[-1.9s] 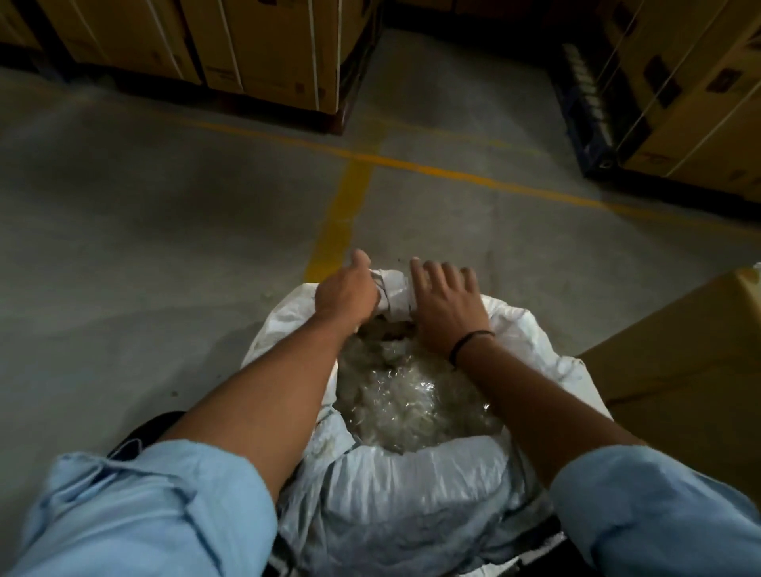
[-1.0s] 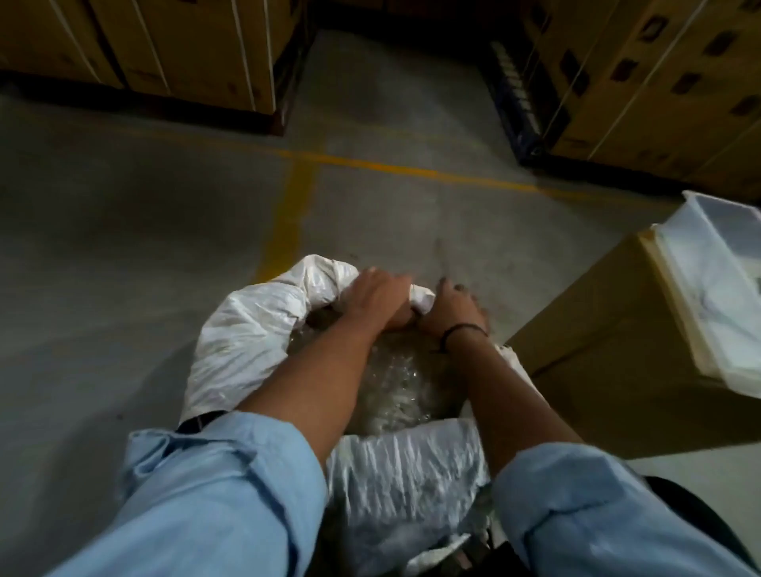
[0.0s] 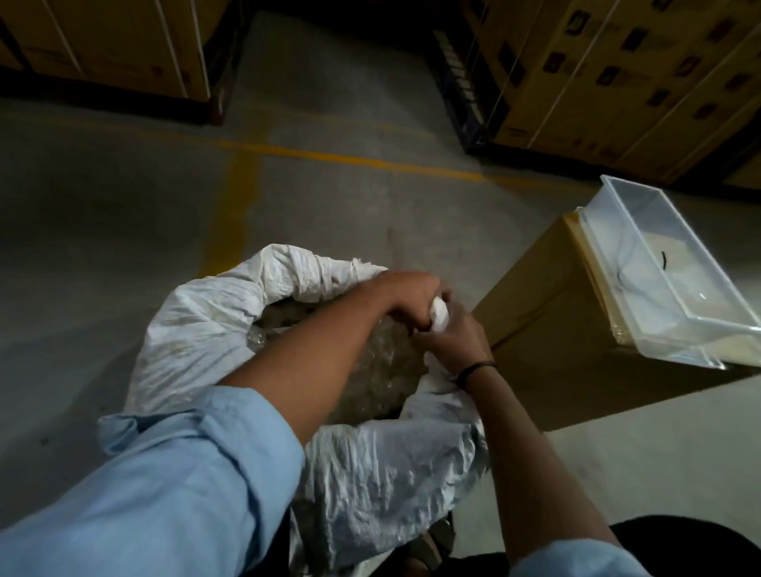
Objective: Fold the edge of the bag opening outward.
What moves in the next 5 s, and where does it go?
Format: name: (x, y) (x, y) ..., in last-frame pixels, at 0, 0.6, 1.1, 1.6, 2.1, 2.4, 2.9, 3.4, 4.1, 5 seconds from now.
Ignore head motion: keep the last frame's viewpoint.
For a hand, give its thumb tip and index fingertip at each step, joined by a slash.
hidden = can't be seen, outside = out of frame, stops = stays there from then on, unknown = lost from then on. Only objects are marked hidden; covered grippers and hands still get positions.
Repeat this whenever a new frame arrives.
white woven sack of clear plastic scraps: (333, 399) (330, 394) (308, 409) (314, 443) (300, 461) (302, 479) (302, 458) (316, 449) (319, 444) (320, 458)
left hand: (425, 327)/(442, 309) (436, 282)/(439, 278) (447, 341)/(456, 336) (499, 413)/(465, 352) (299, 417)/(295, 388) (319, 416)/(308, 397) (328, 401)/(339, 384) (340, 446)/(343, 403) (359, 470)/(352, 455) (245, 338)/(258, 369)
right hand: (412, 337)/(433, 308) (441, 377)/(428, 368) (426, 373)/(444, 378) (458, 395)/(438, 388) (383, 384)/(437, 331) (350, 430)/(307, 361) (361, 467)/(359, 370) (362, 447)/(351, 383) (375, 538)/(361, 456) (208, 545)/(278, 383)

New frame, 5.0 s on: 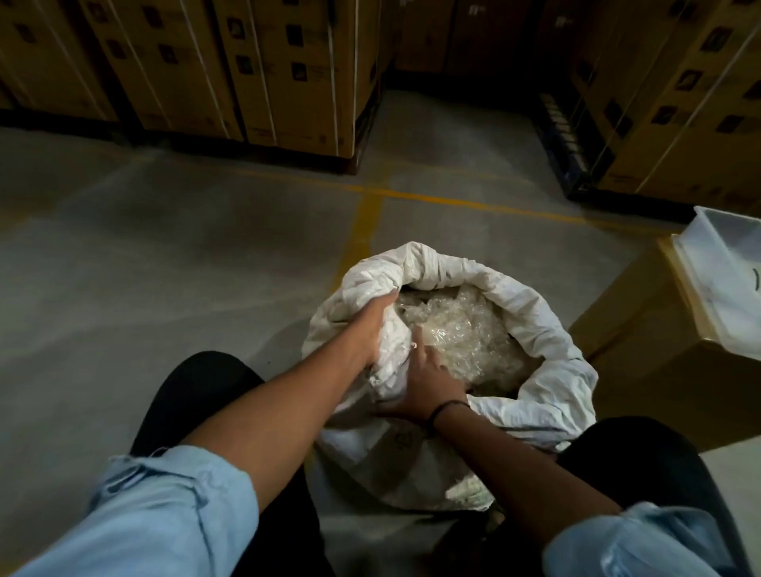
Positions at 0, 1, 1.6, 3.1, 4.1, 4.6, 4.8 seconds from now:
white woven sack of clear plastic scraps: (442, 377) (442, 371) (428, 370) (415, 352) (431, 363) (431, 369) (438, 373)
left hand: (403, 290)/(403, 318) (350, 283)/(360, 299) (374, 294)/(337, 276) (344, 261)/(345, 258) (367, 262)/(376, 274) (368, 254)/(351, 267) (369, 277)/(321, 289)
right hand: (372, 410)/(419, 323) (419, 358)/(413, 317) (381, 418)/(380, 347) (366, 259)/(389, 266) (459, 279)/(478, 280) (472, 274)/(495, 273) (471, 310)/(508, 293)

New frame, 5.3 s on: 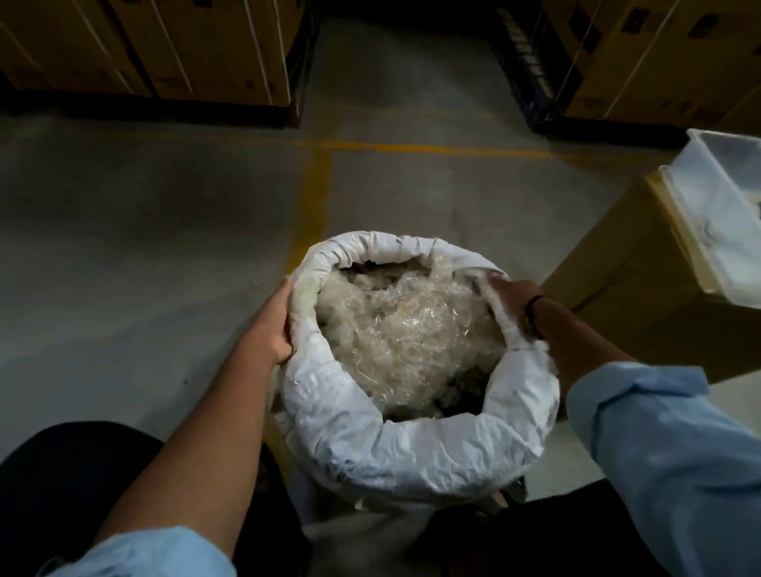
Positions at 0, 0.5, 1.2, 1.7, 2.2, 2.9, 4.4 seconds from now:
white woven sack of clear plastic scraps: (414, 369) (398, 374) (407, 385) (405, 382) (405, 376) (409, 377) (402, 371)
left hand: (302, 266)/(314, 293) (305, 331)/(291, 365) (252, 319)/(290, 313) (398, 410)/(420, 353) (369, 433)/(391, 394) (406, 445)/(410, 384) (262, 341)/(290, 344)
right hand: (490, 270)/(503, 290) (496, 353)/(518, 360) (396, 499)/(376, 373) (420, 390)/(406, 369) (460, 418)/(448, 392) (415, 461)/(417, 403) (376, 425)/(370, 392)

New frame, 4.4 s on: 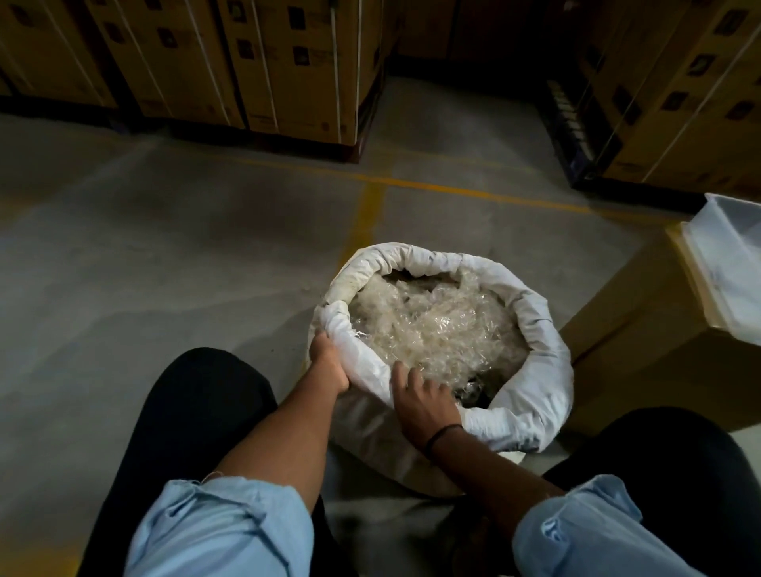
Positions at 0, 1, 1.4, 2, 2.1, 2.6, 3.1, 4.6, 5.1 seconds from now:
left hand: (327, 321)/(346, 330) (462, 437)/(442, 419) (464, 431)/(454, 416) (478, 406)/(444, 390) (430, 365)/(401, 345) (340, 360)/(291, 338) (420, 382)/(422, 357) (379, 263)/(367, 236) (370, 253)/(369, 274)
right hand: (411, 402)/(408, 377) (466, 401)/(453, 387) (505, 359)/(558, 380) (526, 354)/(559, 347) (487, 341)/(495, 331) (419, 452)/(415, 414) (475, 443)/(451, 395) (475, 266)/(480, 251) (484, 279)/(491, 286)

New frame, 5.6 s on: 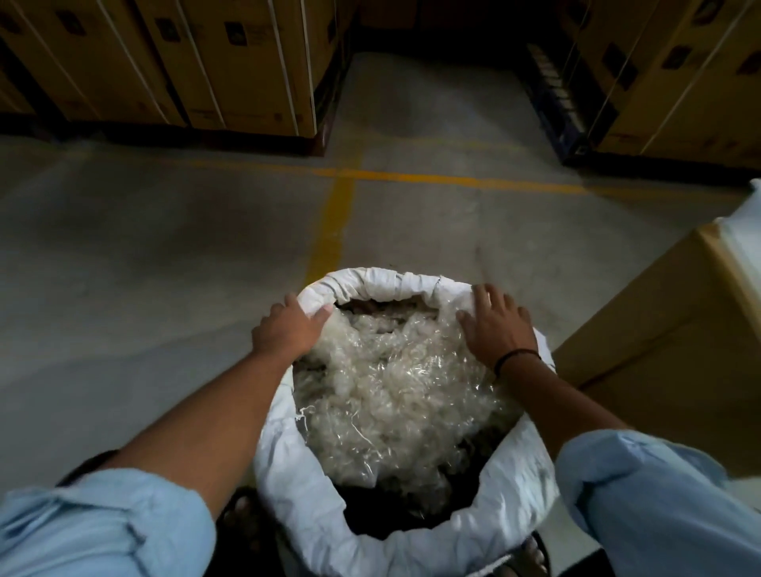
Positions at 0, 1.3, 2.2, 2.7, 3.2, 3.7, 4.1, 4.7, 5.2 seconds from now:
white woven sack of clear plastic scraps: (404, 426) (409, 449) (411, 476) (412, 467) (406, 453) (412, 451) (410, 481) (412, 449) (411, 445)
left hand: (329, 302)/(290, 304) (317, 443)/(241, 441) outside (382, 545)/(386, 508) (324, 518)/(333, 492) (339, 568)/(344, 489) outside/(379, 522) outside/(384, 537) (395, 575)/(378, 526)
right hand: (463, 313)/(477, 293) (532, 422)/(563, 413) outside/(416, 550) outside/(403, 514) outside/(402, 498) (478, 562)/(456, 497) outside/(412, 501) outside/(412, 504) (438, 570)/(418, 522)

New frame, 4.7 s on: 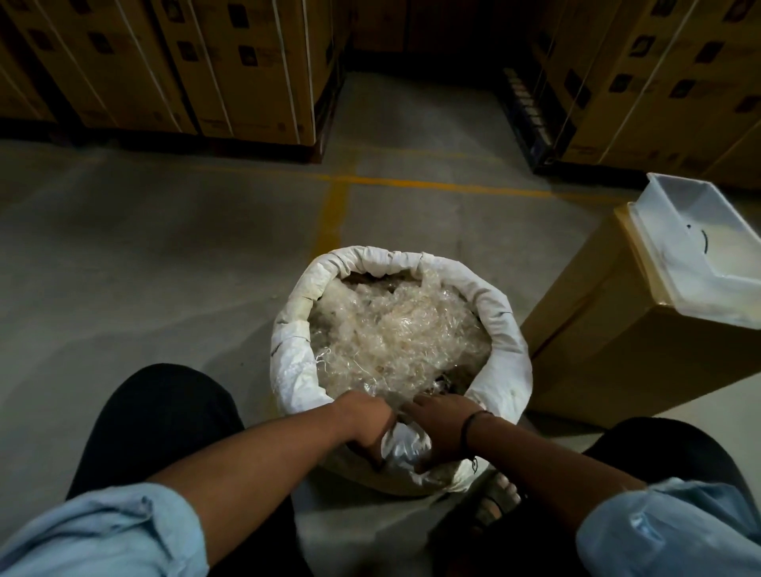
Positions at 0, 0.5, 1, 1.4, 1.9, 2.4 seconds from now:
left hand: (384, 466)/(380, 432) (389, 451)/(376, 426) (346, 453)/(351, 428) (367, 445)/(354, 420) (354, 400)/(319, 389) (360, 402)/(330, 392)
right hand: (416, 473)/(401, 407) (420, 444)/(406, 419) (446, 461)/(436, 420) (413, 425)/(437, 415) (428, 406)/(454, 398) (404, 415)/(434, 404)

